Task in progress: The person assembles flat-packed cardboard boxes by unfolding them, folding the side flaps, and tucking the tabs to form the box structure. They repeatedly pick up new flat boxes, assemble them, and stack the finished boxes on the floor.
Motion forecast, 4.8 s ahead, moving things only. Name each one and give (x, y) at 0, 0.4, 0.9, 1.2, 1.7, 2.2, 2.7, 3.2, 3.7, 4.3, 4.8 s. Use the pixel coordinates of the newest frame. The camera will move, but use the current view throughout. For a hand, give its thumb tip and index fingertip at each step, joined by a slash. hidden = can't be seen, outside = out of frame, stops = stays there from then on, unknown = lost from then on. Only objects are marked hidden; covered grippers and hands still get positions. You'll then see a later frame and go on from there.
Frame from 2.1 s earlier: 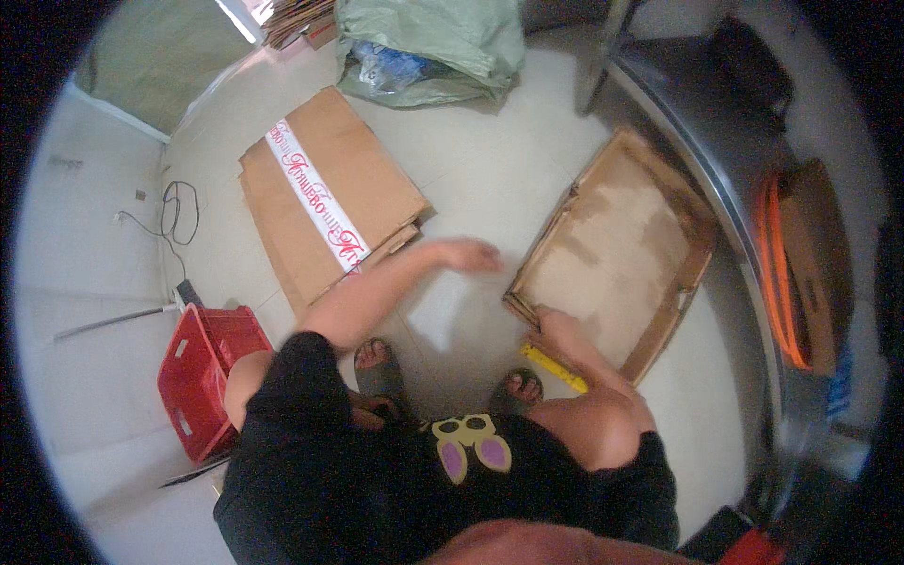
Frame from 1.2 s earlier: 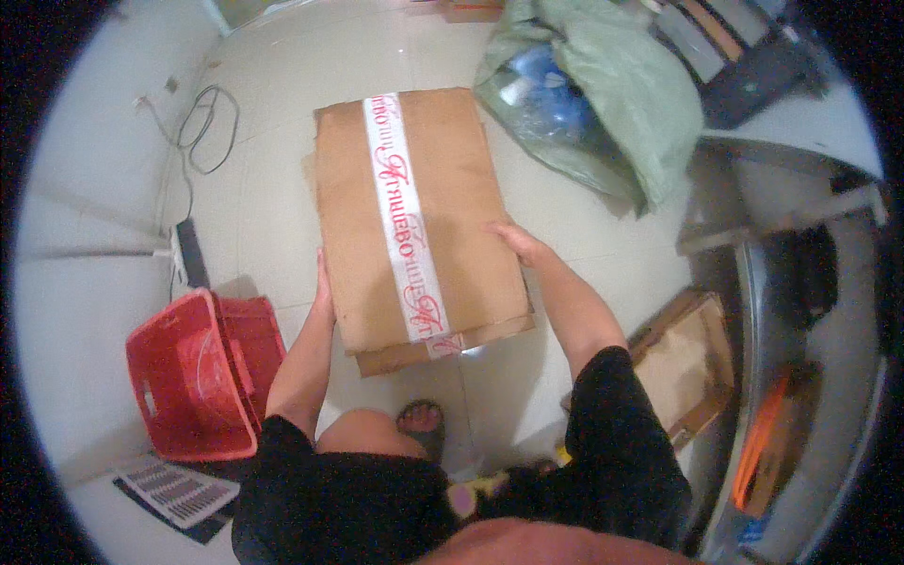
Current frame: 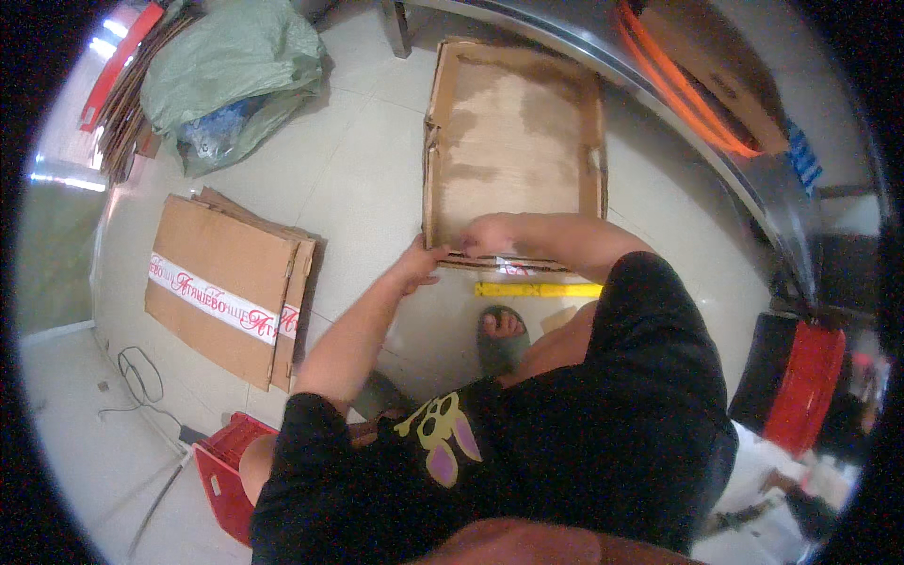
stained cardboard tray box: (517, 153) (513, 148) (533, 219) (459, 232) (469, 224) (483, 217) (483, 220) (449, 214) (487, 221) (490, 215) (476, 194)
left hand: (450, 249)/(429, 234) (454, 250)/(430, 228) (440, 229)/(440, 234) (381, 190)/(351, 170) (403, 258)/(386, 249) (419, 259)/(414, 248) (424, 247)/(422, 231) (297, 234)/(289, 221) (334, 249)/(321, 222) (460, 364)/(472, 340) (477, 299)/(478, 271)
right hand: (470, 256)/(471, 248) (488, 200)/(494, 200) (466, 357)/(470, 352) (417, 415)/(420, 409) (420, 388)/(421, 379) (546, 193)/(549, 168) (544, 178)/(550, 163) (570, 140)/(569, 135) (634, 185)/(649, 167) (543, 348)/(538, 337) (538, 266)/(540, 257)

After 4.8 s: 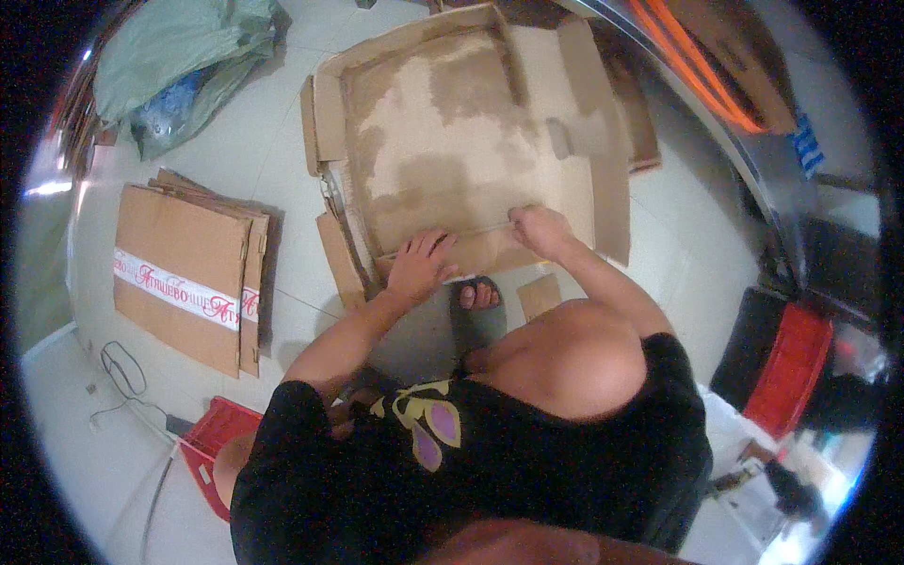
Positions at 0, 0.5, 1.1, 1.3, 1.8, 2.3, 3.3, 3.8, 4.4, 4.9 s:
stained cardboard tray box: (445, 153) (453, 168) (449, 164) (451, 159) (440, 158) (459, 170) (449, 186) (432, 185) (436, 133) (402, 155)
left hand: (448, 268)/(448, 237) (445, 269)/(444, 251) (320, 159)/(340, 138) (325, 138)/(347, 118) (353, 87)/(333, 67) (447, 143)/(447, 96) (431, 113)/(403, 88) (373, 157)/(322, 146) (322, 139)/(321, 122) (440, 157)/(406, 131)
right hand: (516, 232)/(518, 221) (523, 256)/(522, 243) (497, 69)/(479, 46) (465, 52)/(463, 40) (462, 52)/(463, 50) (544, 165)/(571, 145) (420, 190)/(439, 169) (493, 103)/(499, 102) (491, 49)/(503, 55) (441, 72)/(475, 32)

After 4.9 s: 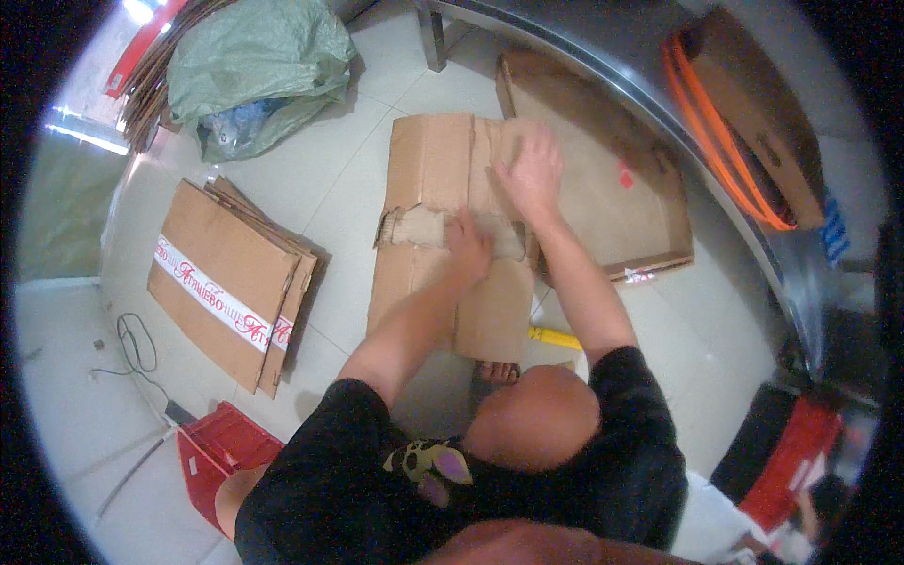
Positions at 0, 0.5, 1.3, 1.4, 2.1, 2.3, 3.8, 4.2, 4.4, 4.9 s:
stained cardboard tray box: (455, 237) (449, 230) (169, 292) (209, 291) (223, 317) stops
cardboard tray box with red sticker: (600, 169) (600, 169) (600, 169) (600, 169) (610, 203) (601, 205) (517, 275) (490, 220) (485, 223) (482, 214)
left hand: (489, 238)/(461, 208) (470, 259)/(464, 231) (152, 291)/(145, 269) (234, 297)/(210, 281) (268, 302)/(248, 276) (364, 312)/(347, 271) (511, 321)/(507, 301) (496, 421)/(499, 424) (468, 317)/(471, 304) (473, 286)/(454, 281)
right hand: (500, 159)/(535, 123) (460, 145)/(472, 129) (214, 328)/(191, 322) (259, 341)/(241, 333) (558, 248)/(567, 246) (540, 241)/(542, 247) (387, 401)/(409, 393) (405, 284)/(399, 278) (492, 352)/(485, 321) (506, 322)/(497, 291)

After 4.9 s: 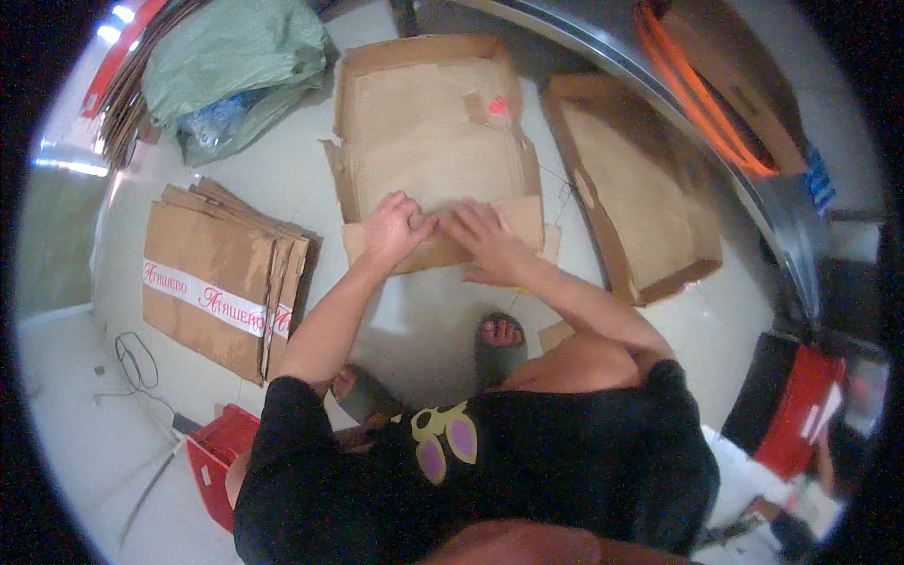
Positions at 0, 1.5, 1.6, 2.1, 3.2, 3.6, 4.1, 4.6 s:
cardboard tray box with red sticker: (435, 153) (446, 206) (447, 206) (460, 207) (444, 218) (438, 206) stops
left hand: (433, 221)/(416, 221) (401, 295)/(417, 282) (399, 290)/(414, 283) (402, 291)/(383, 272) (371, 243)/(348, 217) (377, 145)/(364, 128) (388, 125)/(366, 120) (393, 135)/(373, 124)
right hand: (466, 250)/(453, 219) (523, 300)/(512, 292) (524, 303)/(514, 295) (528, 293)/(546, 286) (481, 154)/(486, 136) (432, 90)/(443, 99) (431, 81)/(441, 92) (410, 89)/(429, 95)

